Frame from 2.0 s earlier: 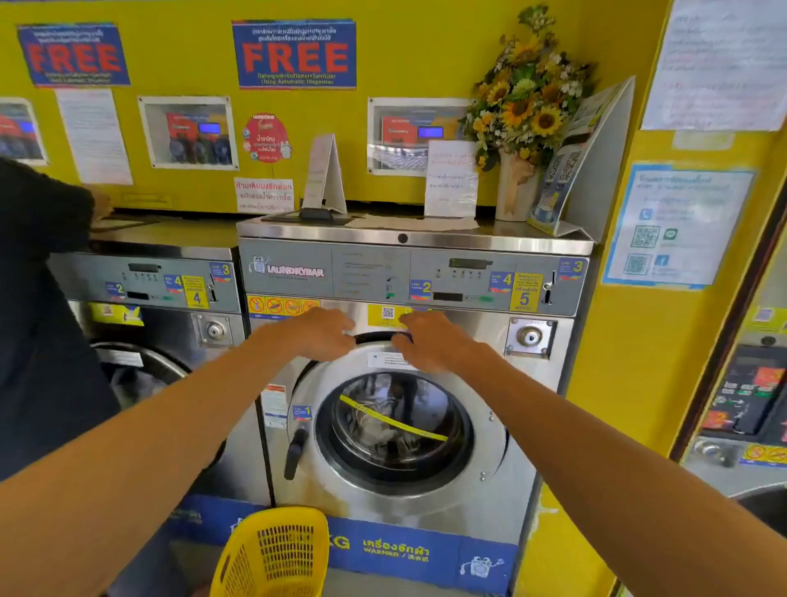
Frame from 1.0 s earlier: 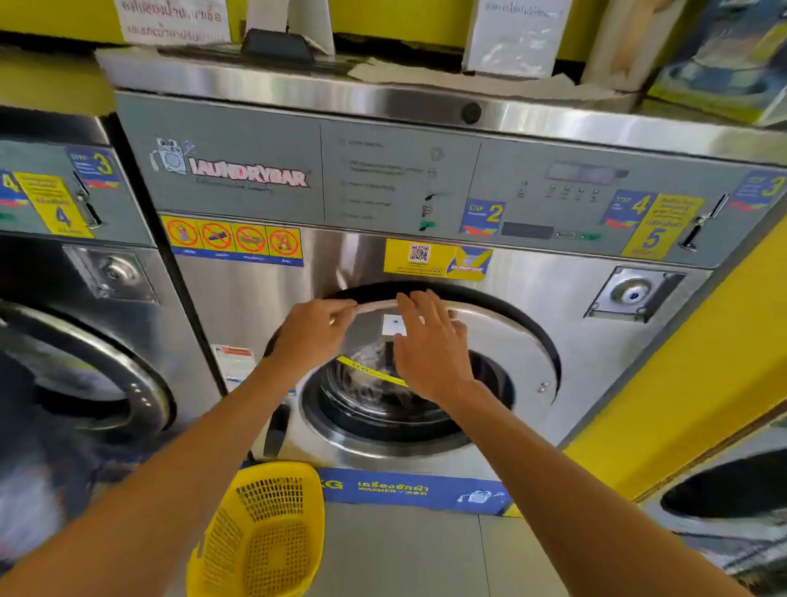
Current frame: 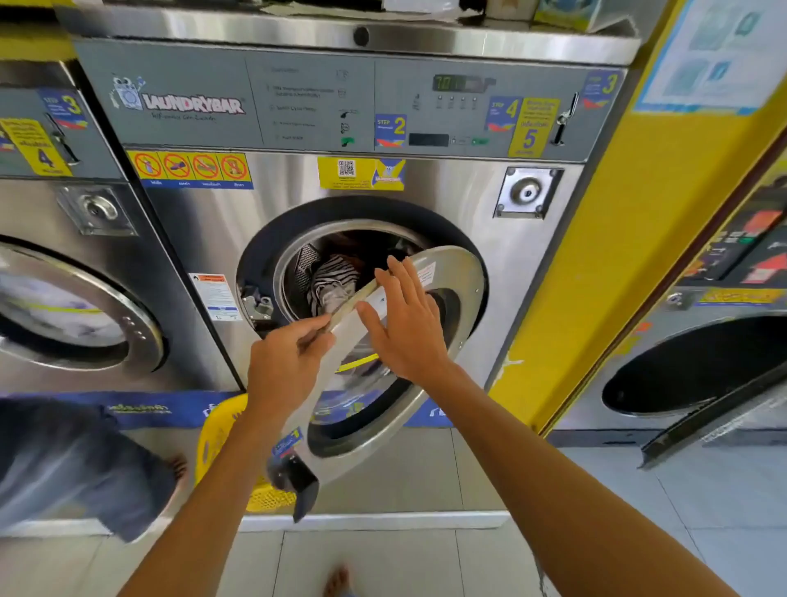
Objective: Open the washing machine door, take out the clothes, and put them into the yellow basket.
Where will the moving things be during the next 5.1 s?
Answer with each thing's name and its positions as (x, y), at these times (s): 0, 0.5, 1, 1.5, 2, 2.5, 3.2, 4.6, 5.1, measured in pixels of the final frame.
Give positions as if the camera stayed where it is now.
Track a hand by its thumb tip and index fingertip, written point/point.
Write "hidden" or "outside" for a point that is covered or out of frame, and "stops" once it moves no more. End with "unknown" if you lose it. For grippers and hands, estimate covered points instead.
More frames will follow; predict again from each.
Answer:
round steel washer door with black handle: (375, 363) (478, 455) (558, 443) (591, 429) (577, 431) (572, 440) (583, 394) stops
black garment: (375, 256) (375, 256) (375, 256) (375, 256) (375, 256) (375, 256) (375, 256) (374, 283) (343, 300)
left hand: (328, 336)/(325, 317) (495, 443)/(498, 407) (543, 466)/(553, 433) (568, 461)/(598, 423) (538, 462)/(587, 412) (458, 456)/(467, 415) (341, 371)/(342, 346) (347, 316)/(343, 304) (349, 319)/(348, 317)
right hand: (362, 300)/(377, 272) (498, 382)/(505, 344) (634, 464)/(636, 423) (633, 482)/(670, 445) (579, 510)/(603, 458) (533, 486)/(535, 441) (390, 378)/(382, 359) (371, 298)/(371, 296) (347, 330)/(339, 328)

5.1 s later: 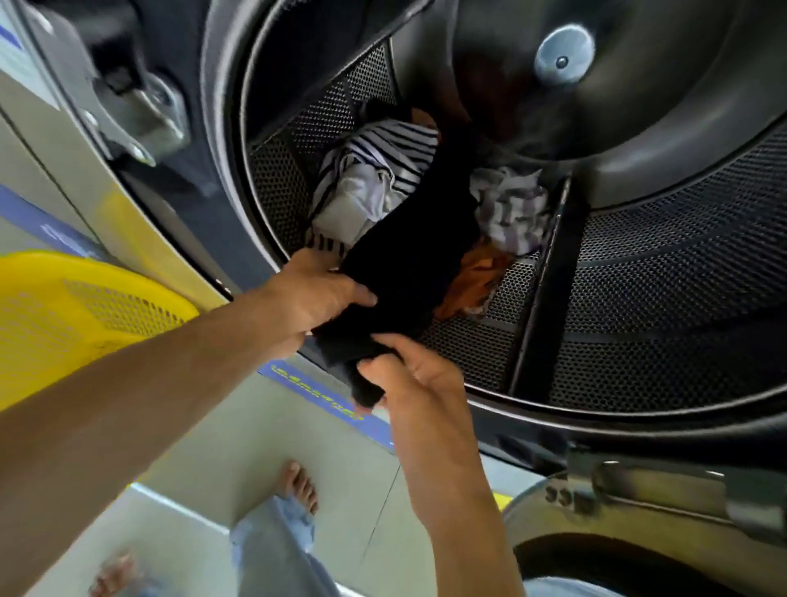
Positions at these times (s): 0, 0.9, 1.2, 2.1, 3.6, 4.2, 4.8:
black garment: (403, 271) (348, 298) (326, 319) outside (176, 352) stops
white and black-striped clothes bundle: (369, 182) (369, 182) (369, 182) (369, 182) (331, 298) (203, 388) (100, 382)
left hand: (377, 301)/(376, 289) (305, 332)/(300, 292) (265, 371)/(291, 336) outside (279, 261)/(297, 291) (74, 436)/(118, 396) (36, 395)/(38, 342)
right hand: (357, 363)/(338, 350) (229, 416)/(210, 385) (349, 311)/(394, 259) outside (312, 327)/(296, 302) (49, 526)/(182, 336) (106, 417)/(123, 369)

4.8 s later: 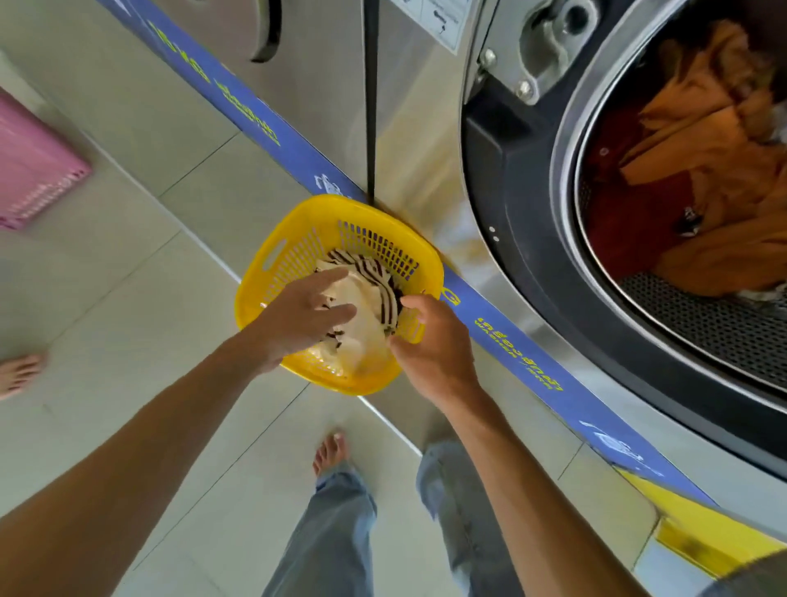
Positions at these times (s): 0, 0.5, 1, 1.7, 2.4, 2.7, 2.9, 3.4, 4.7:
red garment: (630, 203) (630, 203) (632, 219) (673, 254) (650, 284) (696, 310) (695, 328) (613, 325) (613, 325)
orange garment: (719, 172) (719, 172) (719, 172) (719, 172) (718, 190) (698, 221) (680, 225) (647, 251) hidden
left hand: (358, 309)/(353, 267) (608, 249)/(639, 224) (602, 248)/(630, 226) (609, 306)/(628, 279) (625, 255)/(662, 222) (648, 249)/(680, 221) (630, 272)/(668, 258) (639, 295)/(638, 257) unknown
right hand: (394, 337)/(402, 300) (681, 225)/(684, 205) (612, 285)/(615, 278) (610, 348)/(610, 348) (653, 251)/(654, 235) (623, 335)/(623, 326) (696, 265)/(693, 262) (699, 258)/(683, 268) unknown

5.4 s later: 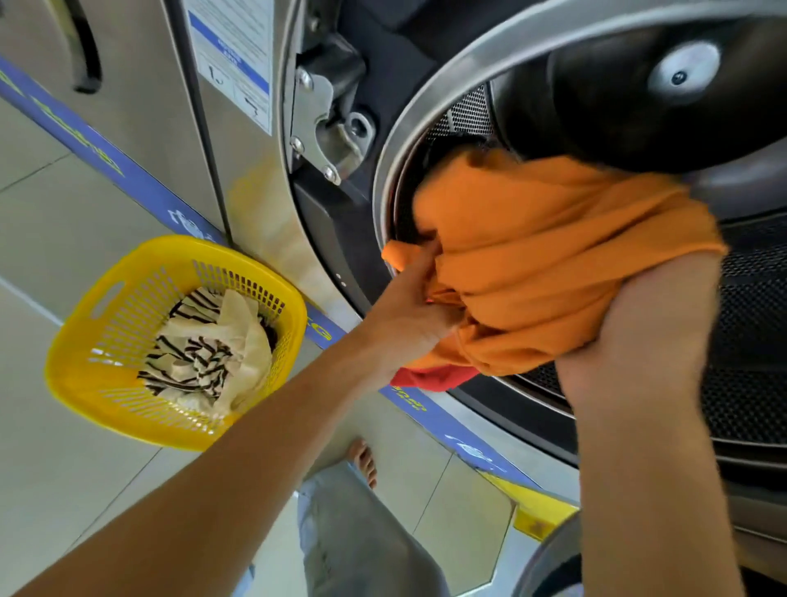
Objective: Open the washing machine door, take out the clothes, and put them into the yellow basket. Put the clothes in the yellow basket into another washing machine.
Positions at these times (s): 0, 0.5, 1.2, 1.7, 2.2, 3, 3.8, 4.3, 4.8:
yellow plastic laundry basket: (178, 342) (178, 342) (178, 342) (186, 342) (189, 393) outside hidden hidden hidden
orange garment: (541, 265) (365, 315) (196, 363) outside stops

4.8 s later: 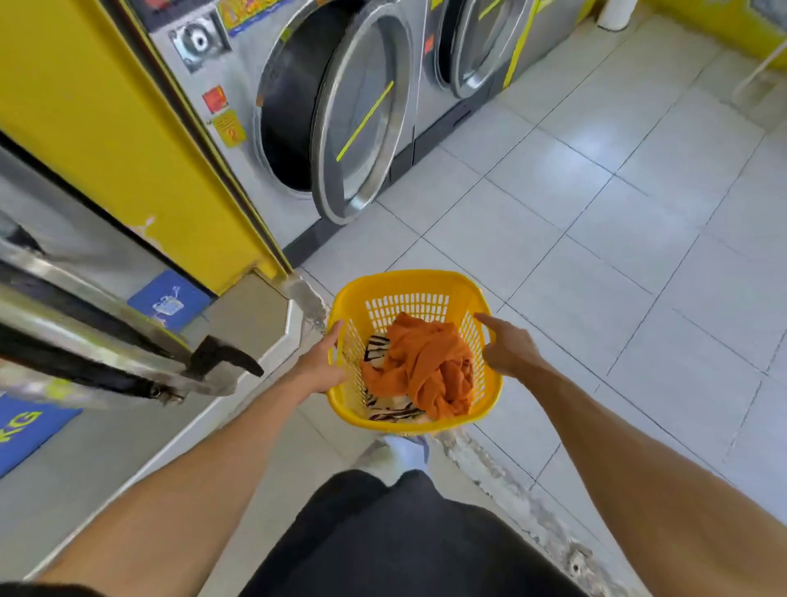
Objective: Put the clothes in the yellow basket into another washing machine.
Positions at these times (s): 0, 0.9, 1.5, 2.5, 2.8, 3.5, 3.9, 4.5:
yellow plastic laundry basket: (413, 351) (414, 221) (360, 273) (317, 320) stops
round steel-rimmed glass door with yellow stripe: (364, 117) (364, 117) (364, 117) (364, 117) (364, 117) (364, 117) (380, 95) (446, 112)
left hand: (342, 377)/(343, 317) (382, 256)/(351, 222) (360, 304)/(316, 315) (334, 352)/(313, 365) (324, 342)/(310, 359) (320, 211)/(308, 206) (351, 145)/(340, 134) (486, 128)/(467, 117)
right hand: (494, 352)/(474, 312) (466, 185)/(437, 165) (377, 221)/(345, 220) (324, 275)/(305, 285) (321, 272)/(311, 281) (291, 151)/(287, 153) (345, 116)/(345, 122) (493, 110)/(486, 106)

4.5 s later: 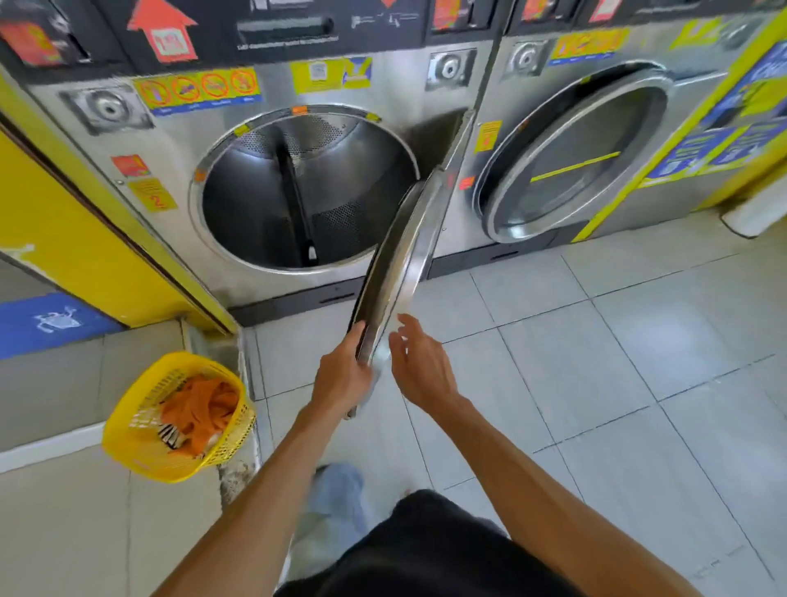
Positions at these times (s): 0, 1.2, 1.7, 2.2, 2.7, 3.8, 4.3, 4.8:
orange garment: (200, 410) (200, 410) (200, 410) (200, 410) (200, 410) (189, 407) (159, 388) (194, 324)
round steel-rimmed glass door with yellow stripe: (400, 277) (572, 302) (519, 273) stops
left hand: (371, 352)/(363, 320) (502, 351)/(513, 319) (340, 347)/(337, 310) (167, 406)/(167, 376) (124, 445)/(120, 438) (185, 420)/(170, 421) (140, 388)/(154, 377) (163, 305)/(177, 309)
right hand: (394, 332)/(398, 317) (568, 365)/(581, 331) (414, 341)/(411, 310) (220, 364)/(208, 340) (170, 384)/(160, 371) (204, 409)/(193, 409) (146, 365)/(137, 367) (193, 318)/(191, 304)

